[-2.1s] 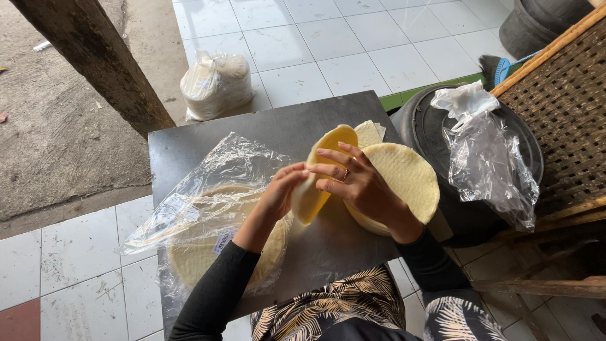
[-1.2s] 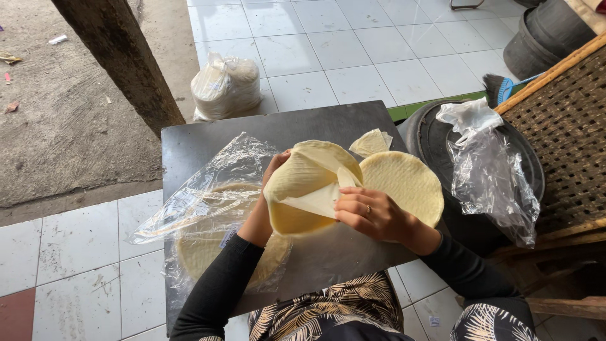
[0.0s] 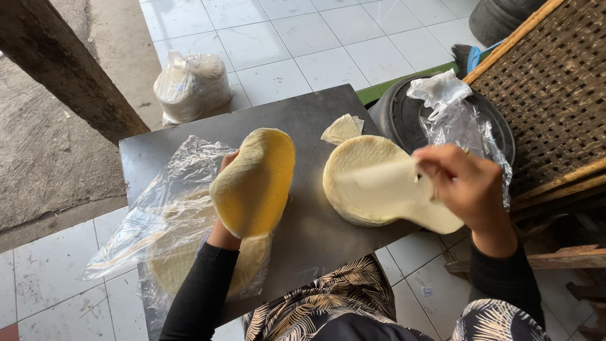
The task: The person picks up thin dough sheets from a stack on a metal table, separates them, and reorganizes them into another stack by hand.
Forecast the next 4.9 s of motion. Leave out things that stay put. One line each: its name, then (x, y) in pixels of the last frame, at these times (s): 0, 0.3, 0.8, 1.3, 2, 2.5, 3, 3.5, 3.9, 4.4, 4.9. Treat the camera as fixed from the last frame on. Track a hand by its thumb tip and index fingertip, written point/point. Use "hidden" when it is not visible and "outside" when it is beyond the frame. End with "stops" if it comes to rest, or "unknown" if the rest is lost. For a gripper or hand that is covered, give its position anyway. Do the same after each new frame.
bunch of thin round dough sheets: (254, 183) (257, 184) (257, 187) (258, 187) (291, 212) (293, 216) (284, 201) (284, 202) (291, 211) (297, 221) (297, 222)
thin round dough sheet: (398, 192) (374, 182) (371, 180) (370, 182) (377, 181) stops
left hand: (255, 170)/(252, 152) (242, 159)/(261, 153) (240, 156)/(264, 153) (245, 157)/(263, 154) (287, 182)/(287, 183) (293, 191)/(298, 190) (285, 174)/(290, 176) (286, 174)/(289, 177) (295, 182)/(297, 187) (309, 194)/(307, 195) (310, 185)/(305, 200)
right hand: (415, 167)/(422, 156) (395, 151)/(397, 149) (385, 143)/(386, 139) (386, 143)/(394, 130) (304, 181)/(302, 165) (302, 195)/(294, 181) (320, 199)/(314, 201) (306, 198)/(299, 188) (304, 193)/(309, 192) (319, 192)/(319, 195) (312, 200)/(312, 203)

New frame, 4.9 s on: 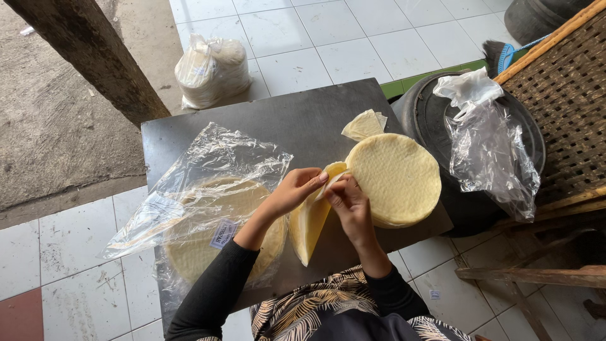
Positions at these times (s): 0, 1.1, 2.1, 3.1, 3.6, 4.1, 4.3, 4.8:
bunch of thin round dough sheets: (311, 214) (305, 160) (308, 123) (304, 109) (310, 114) (302, 111) (302, 113) (304, 115)
thin round dough sheet: hidden (322, 176) (377, 126) (459, 122) (481, 122) (444, 186) (403, 178) (385, 174)
left hand: (326, 178)/(319, 192) (276, 142)/(299, 143) (270, 115)/(279, 105) (255, 110)/(275, 95) (263, 106)/(278, 96) (264, 103)/(276, 94) (262, 103)/(276, 94) (267, 104)/(282, 96)
right hand: (328, 193)/(327, 196) (333, 181)/(329, 171) (405, 143)/(397, 131) (535, 99)/(526, 100) (578, 88)/(566, 85) (429, 150)/(425, 142) (420, 130)/(416, 131) (404, 138)/(405, 135)

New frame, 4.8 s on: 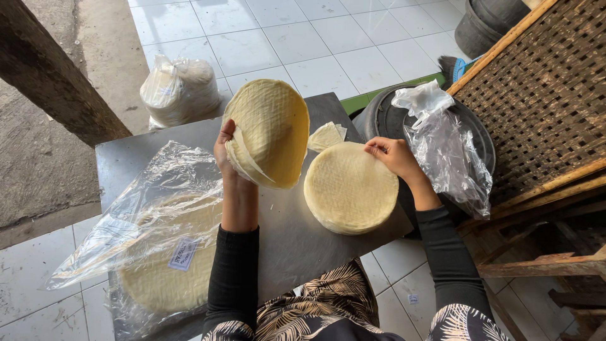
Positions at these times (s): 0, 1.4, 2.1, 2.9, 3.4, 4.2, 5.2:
bunch of thin round dough sheets: (267, 132) (308, 141) (246, 130) (257, 133) (260, 136) (276, 137) (315, 142)
thin round dough sheet: hidden (335, 146) (439, 155) (354, 183) stops
left hand: (229, 122)/(244, 114) (298, 124)/(302, 111) (208, 116)/(221, 106) (220, 113)/(236, 106) (224, 116)/(240, 108) (241, 114)/(257, 109) (274, 116)/(298, 113)
right hand: (366, 150)/(367, 147) (359, 137)/(333, 134) (476, 146)/(460, 132) (335, 206)/(326, 183) (329, 214)/(322, 190) (371, 173)/(389, 156) (331, 156)/(330, 141)

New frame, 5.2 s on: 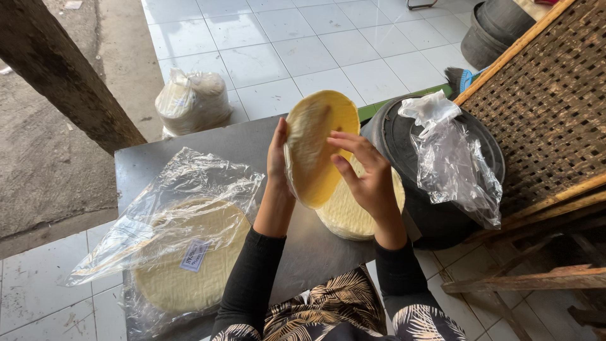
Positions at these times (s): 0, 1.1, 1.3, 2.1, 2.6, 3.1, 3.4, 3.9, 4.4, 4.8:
bunch of thin round dough sheets: (319, 147) (298, 134) (308, 137) (295, 131) (301, 132) (297, 131) (280, 128) (257, 125) (265, 121) (265, 135)
thin round dough sheet: hidden hidden hidden hidden hidden hidden (289, 123) (292, 123) (348, 121) (451, 125)
left hand: (280, 122)/(303, 119) (255, 122)/(279, 95) (297, 122)/(293, 100) (269, 120)/(287, 101) (284, 124)/(288, 92) (283, 126)/(293, 113) (268, 127)/(280, 115) (241, 129)/(250, 114) (223, 133)/(230, 115) (232, 133)/(238, 121)
right hand: (334, 160)/(334, 145) (298, 141)/(299, 143) (322, 112)/(315, 113) (292, 123)/(293, 119) (305, 112)/(302, 118) (298, 116)/(295, 122) (298, 106)/(290, 112) (311, 102)/(292, 117) (392, 120)/(374, 107) (489, 110)/(467, 98)

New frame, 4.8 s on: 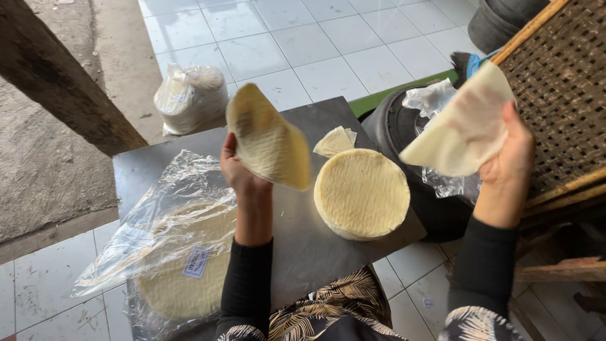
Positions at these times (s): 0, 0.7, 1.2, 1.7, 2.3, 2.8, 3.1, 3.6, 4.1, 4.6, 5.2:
bunch of thin round dough sheets: (266, 138) (273, 138) (301, 141) (269, 126) (276, 132) (283, 132) (279, 125) (281, 132) (272, 133) (275, 133) (289, 143)
thin round dough sheet: (464, 123) (364, 189) stops
thin round dough sheet: hidden hidden hidden hidden hidden hidden hidden hidden (291, 135) (300, 125) (362, 135)
left hand: (232, 137)/(238, 125) (243, 133)/(256, 117) (282, 132)/(297, 121) (262, 132)/(275, 111) (274, 138)/(268, 109) (271, 134)/(267, 104) (279, 135)/(278, 104) (262, 134)/(273, 110) (251, 135)/(265, 117) (255, 127)/(271, 110) (249, 132)/(261, 124)
right hand: (507, 107)/(482, 94) (353, 223)/(340, 203) (346, 186)/(343, 154) (283, 120)/(272, 106) (287, 122)/(277, 117) (288, 127)/(287, 125) (291, 125)/(293, 126) (289, 122)/(285, 120) (295, 118)/(279, 116) (320, 101)/(299, 98) (401, 114)/(391, 109)

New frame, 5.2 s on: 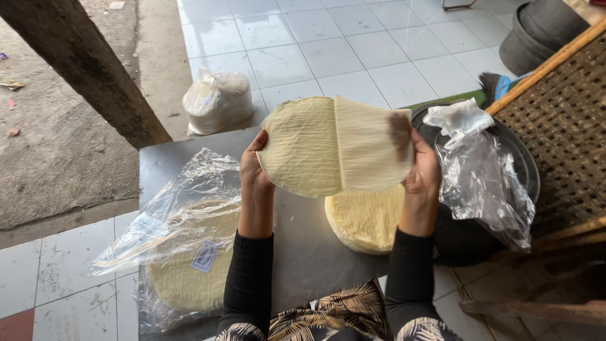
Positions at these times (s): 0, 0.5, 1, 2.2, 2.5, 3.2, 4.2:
bunch of thin round dough sheets: (299, 147) (272, 142) (273, 141) (339, 149) (348, 147) (354, 152) (344, 154)
thin round dough sheet: (373, 144) (474, 122) (378, 197) (380, 206) stops
left hand: (261, 133)/(274, 126) (252, 135)/(265, 123) (252, 135)/(264, 123) (317, 141)/(339, 131) (361, 159)/(381, 141) (367, 157)/(348, 126) (311, 131)/(335, 130)
right hand: (415, 126)/(405, 120) (491, 108)/(473, 103) (361, 225)/(352, 205) (348, 164)/(358, 136) (395, 142)/(370, 131) (369, 152)/(360, 138) (396, 159)/(382, 144)

